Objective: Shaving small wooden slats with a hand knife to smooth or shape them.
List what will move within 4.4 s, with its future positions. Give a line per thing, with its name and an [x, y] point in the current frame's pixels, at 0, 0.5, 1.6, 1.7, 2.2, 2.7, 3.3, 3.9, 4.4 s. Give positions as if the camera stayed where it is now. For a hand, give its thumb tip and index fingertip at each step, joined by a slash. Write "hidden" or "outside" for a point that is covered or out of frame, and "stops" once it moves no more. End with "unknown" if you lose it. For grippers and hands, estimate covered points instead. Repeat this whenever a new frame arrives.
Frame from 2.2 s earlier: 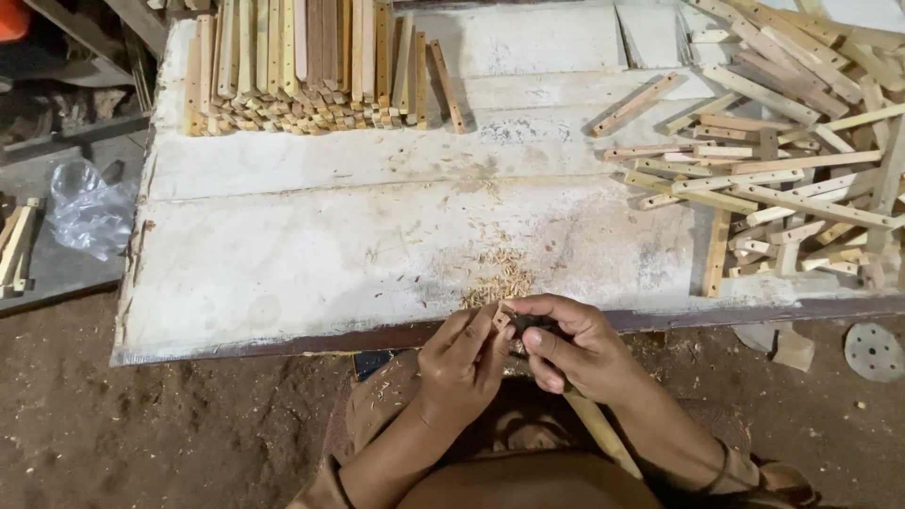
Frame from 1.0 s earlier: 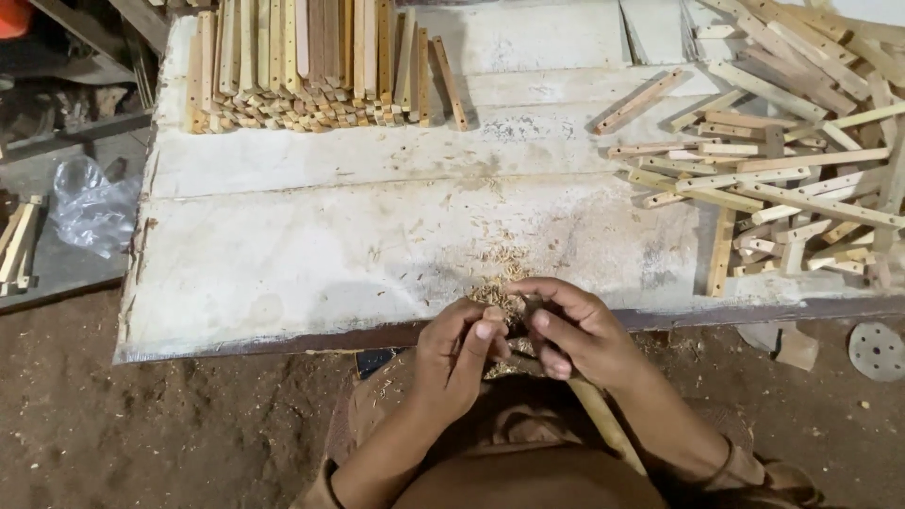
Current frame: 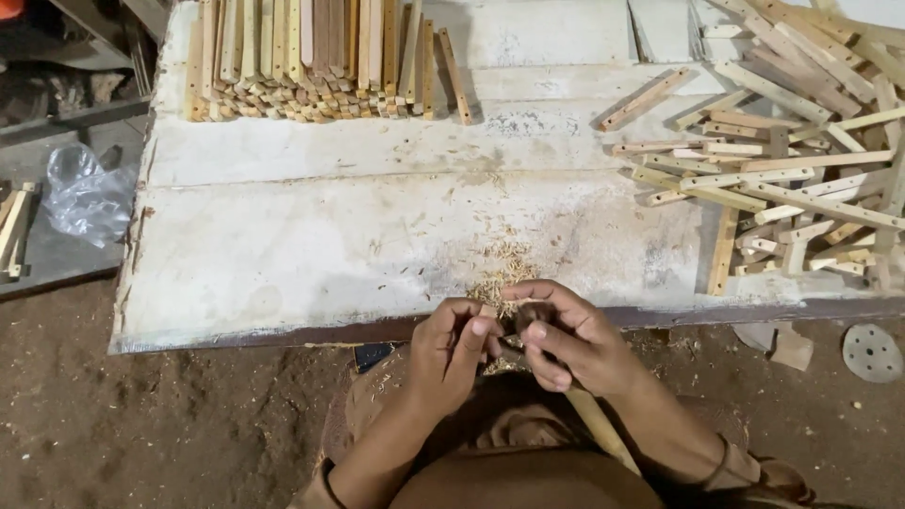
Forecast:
long wooden-handled knife: [577, 393] [567, 401] [603, 374] [594, 356] [540, 180] [502, 177] [741, 327] [705, 353] [613, 382]
pinkish drilled wooden slat: [488, 315] [492, 313] [483, 346] [498, 342] [458, 91] [439, 54] [436, 71] stops
pinkish drilled wooden slat: [652, 146] [652, 146] [652, 146] [652, 146] [652, 146] [652, 146] [687, 130] [649, 244] [512, 345]
left hand: [487, 322]/[491, 314] [482, 312]/[492, 322] [496, 323]/[494, 285] [514, 321]/[507, 282] [457, 147]/[448, 153] [446, 104]/[448, 104] [635, 159]/[636, 160] [560, 276]/[573, 262] [521, 331]/[522, 291]
right hand: [532, 328]/[504, 292] [522, 332]/[500, 297] [537, 325]/[535, 237] [528, 309]/[528, 214] [495, 79]/[516, 42] [453, 75]/[471, 58] [712, 224]/[703, 175] [674, 262]/[669, 208] [581, 281]/[549, 243]

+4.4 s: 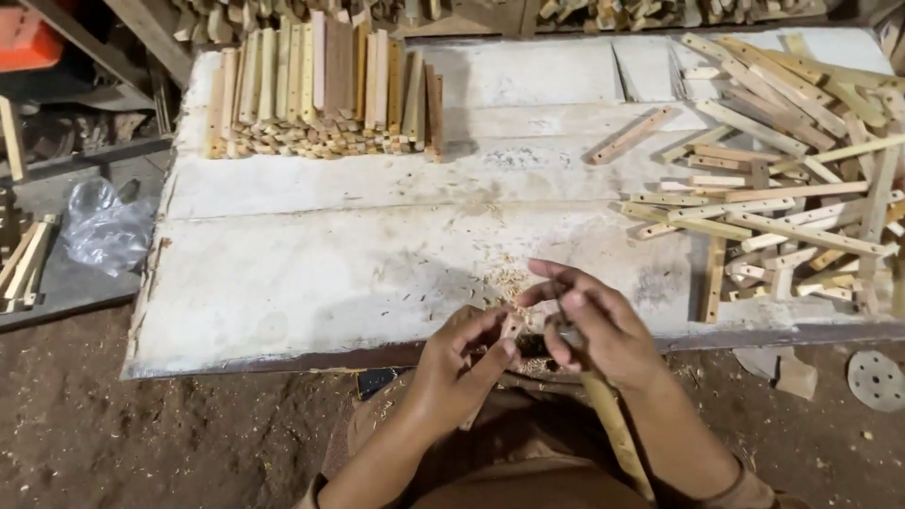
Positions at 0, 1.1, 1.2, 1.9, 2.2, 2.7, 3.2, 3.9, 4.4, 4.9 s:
long wooden-handled knife: [597, 393] [562, 417] [563, 415] [554, 429] [572, 404] [554, 425] [552, 422] [550, 426] [580, 400] [564, 404]
pinkish drilled wooden slat: [498, 353] [467, 336] [469, 340] [462, 341] [471, 361] [460, 334] [458, 336] [456, 333] [438, 382] [441, 330]
left hand: [509, 345]/[511, 306] [482, 344]/[474, 316] [481, 345]/[475, 318] [478, 350]/[469, 344] [485, 362]/[480, 363] [467, 339]/[472, 339] [475, 346]/[469, 344] [470, 342]/[477, 337] [441, 352]/[458, 366] [401, 312]/[407, 290]
right hand: [566, 296]/[536, 260] [511, 355]/[490, 314] [515, 351]/[493, 314] [498, 367]/[475, 327] [515, 329]/[497, 301] [501, 364]/[476, 317] [502, 361]/[476, 324] [496, 364]/[473, 319] [528, 317]/[510, 283] [509, 358]/[498, 315]

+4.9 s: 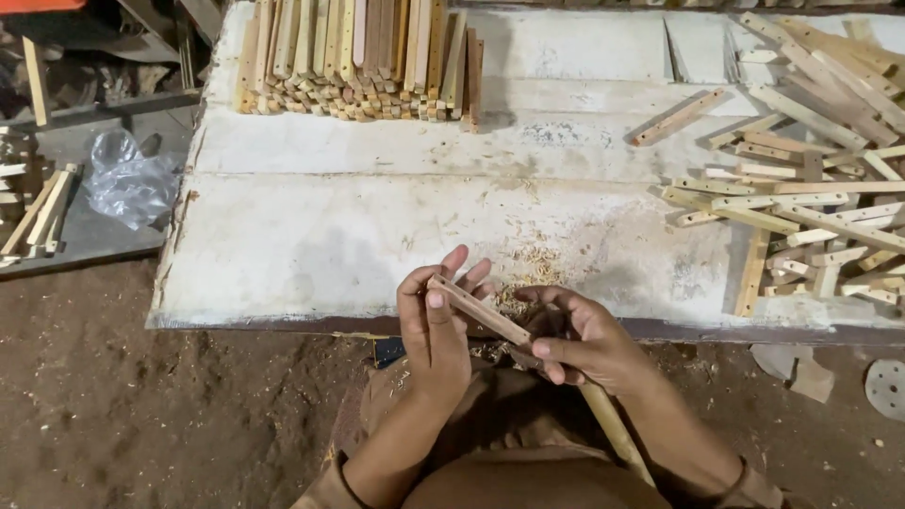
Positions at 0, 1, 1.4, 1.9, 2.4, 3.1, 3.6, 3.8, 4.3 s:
long wooden-handled knife: [591, 393] [595, 422] [595, 414] [595, 409] [588, 409] [588, 414] [586, 413] [586, 408] [617, 401]
pinkish drilled wooden slat: [481, 311] [521, 310] [518, 307] [513, 310] [509, 312] [510, 315] [507, 318] [507, 312] [502, 330]
left hand: [432, 290]/[437, 268] [512, 332]/[516, 291] [511, 331]/[506, 290] [515, 324]/[522, 304] [511, 327]/[506, 320] [510, 326]/[512, 323] [509, 331]/[500, 326] [509, 326]/[503, 324] [491, 330]/[508, 327]
right hand: [536, 343]/[525, 298] [540, 353]/[526, 295] [542, 348]/[526, 296] [554, 339]/[527, 293] [536, 344]/[515, 304] [542, 346]/[514, 296] [537, 350]/[511, 307] [537, 346]/[510, 304] [579, 321]/[553, 276]

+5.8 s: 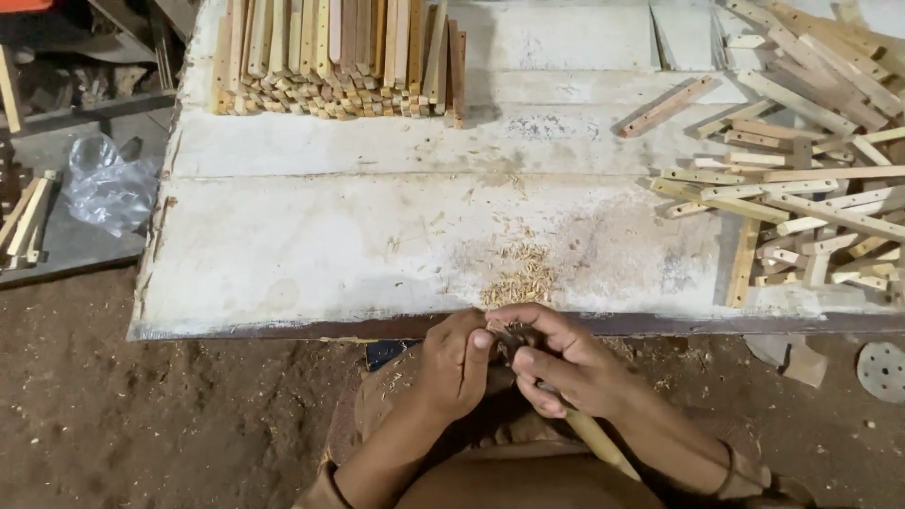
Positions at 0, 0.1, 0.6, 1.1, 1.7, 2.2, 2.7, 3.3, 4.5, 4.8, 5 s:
long wooden-handled knife: [573, 413] [571, 410] [623, 368] [587, 366] [514, 142] [550, 159] [736, 331] [707, 343] [642, 381] [606, 411] [591, 405]
pinkish drilled wooden slat: [491, 324] [487, 320] [495, 379] [502, 338] [456, 59] [459, 56] [453, 66] stops
pinkish drilled wooden slat: [667, 105] [667, 105] [667, 105] [667, 105] [667, 105] [667, 105] [688, 95] [631, 196] [547, 338] [519, 305] [519, 305]
left hand: [486, 330]/[494, 335] [473, 323]/[495, 348] [498, 373]/[512, 408] [507, 365]/[506, 381] [452, 120]/[445, 103] [475, 106]/[466, 103] [670, 113]/[663, 111] [642, 192]/[631, 193] [550, 344]/[548, 304] [519, 318]/[515, 302] [518, 319]/[510, 310]
right hand: [522, 355]/[491, 317] [526, 343]/[496, 315] [581, 279]/[567, 243] [515, 319]/[520, 234] [472, 44]/[500, 15] [505, 28]/outside [710, 243]/[701, 198] [701, 262]/[676, 226] [599, 279]/[593, 243] [560, 336]/[531, 289] [541, 338]/[520, 294]

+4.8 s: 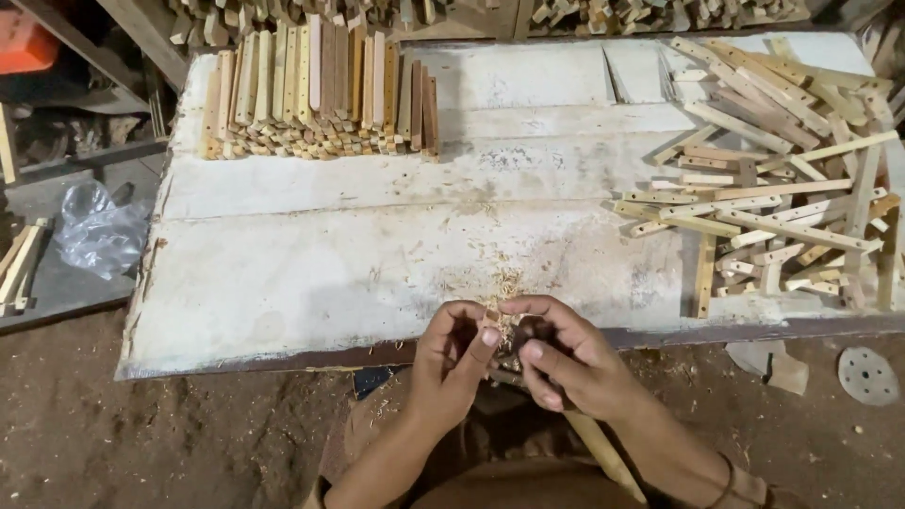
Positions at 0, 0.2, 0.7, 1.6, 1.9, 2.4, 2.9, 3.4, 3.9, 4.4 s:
long wooden-handled knife: [575, 417] [563, 412] [577, 391] [559, 406] [571, 392] [551, 410] [582, 387] [561, 397] [574, 390] [565, 409]
pinkish drilled wooden slat: [491, 320] [491, 320] [488, 328] [479, 324] [473, 328] [474, 324] [455, 367] [453, 322] [522, 389] [488, 313]
left hand: [494, 334]/[490, 319] [494, 335]/[486, 326] [483, 336]/[499, 332] [480, 328]/[479, 332] [462, 331]/[486, 327] [478, 334]/[472, 339] [456, 363]/[471, 378] [400, 301]/[420, 278] [510, 368]/[503, 346] [494, 325]/[498, 306]
right hand: [530, 347]/[503, 306] [514, 351]/[494, 311] [530, 313]/[516, 286] [513, 338]/[491, 317] [529, 324]/[507, 291] [502, 352]/[480, 316] [547, 303]/[531, 282] [509, 345]/[503, 325] [509, 334]/[505, 286] [522, 342]/[504, 305]

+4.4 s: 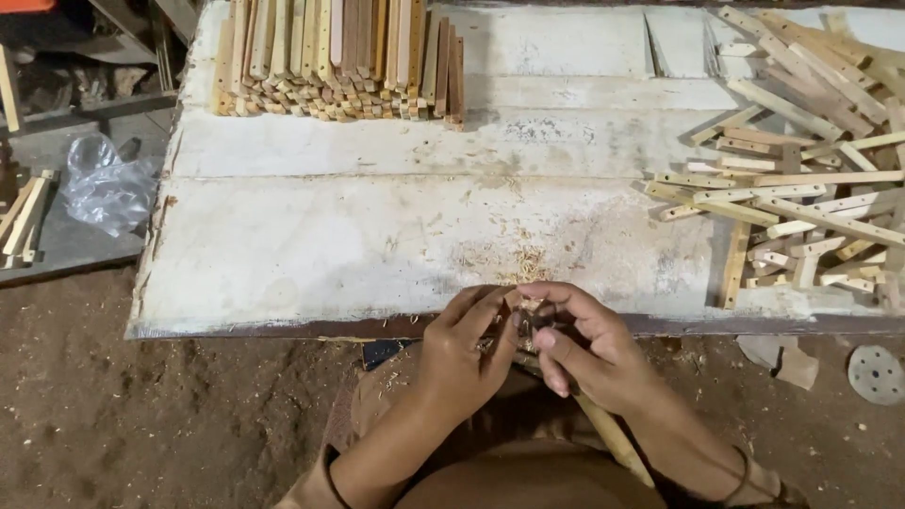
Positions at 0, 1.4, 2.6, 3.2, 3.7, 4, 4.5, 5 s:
long wooden-handled knife: [587, 403] [576, 406] [571, 402] [574, 405] [568, 403] [586, 393] [599, 394] [565, 227]
pinkish drilled wooden slat: [513, 301] [505, 315] [501, 315] [498, 313] [497, 317] [496, 330] [493, 372] [487, 167]
left hand: [517, 312]/[522, 292] [505, 319]/[500, 324] [504, 318]/[498, 326] [493, 313]/[508, 326] [498, 318]/[500, 337] [501, 330]/[511, 347] [506, 353]/[504, 319] [479, 229]/[471, 198]
right hand: [545, 330]/[527, 290] [527, 333]/[506, 300] [528, 335]/[506, 309] [533, 335]/[509, 297] [525, 336]/[502, 311] [541, 309]/[522, 285] [541, 345]/[532, 272] [501, 106]/[520, 51]

